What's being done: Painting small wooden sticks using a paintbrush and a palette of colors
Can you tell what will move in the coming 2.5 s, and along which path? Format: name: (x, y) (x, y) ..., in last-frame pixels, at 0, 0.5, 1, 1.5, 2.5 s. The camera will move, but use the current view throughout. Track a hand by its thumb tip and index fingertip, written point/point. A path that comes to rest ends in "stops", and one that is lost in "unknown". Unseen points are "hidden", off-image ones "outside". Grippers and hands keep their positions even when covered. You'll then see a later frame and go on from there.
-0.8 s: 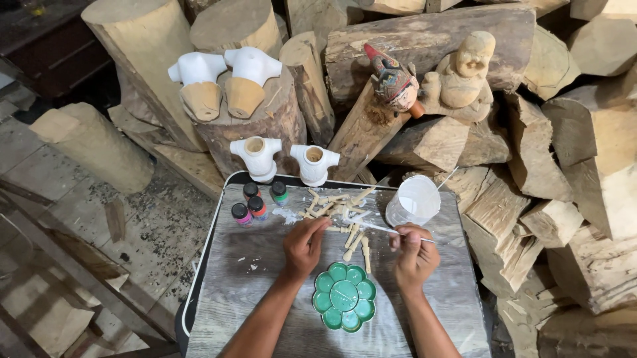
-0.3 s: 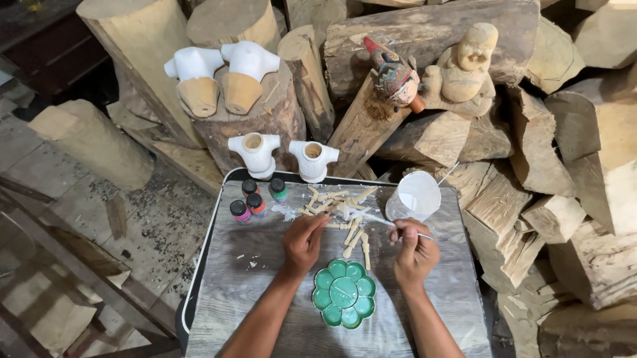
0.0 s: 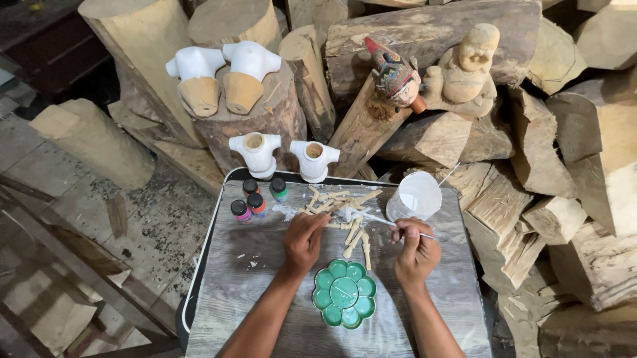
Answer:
thin white paintbrush: (392, 225) (394, 228) (391, 232) (389, 233) (388, 237)
right hand: (415, 227)/(399, 227) (414, 230)/(397, 229) (404, 234)/(390, 233) (397, 236)/(386, 232) (401, 241)/(390, 237)

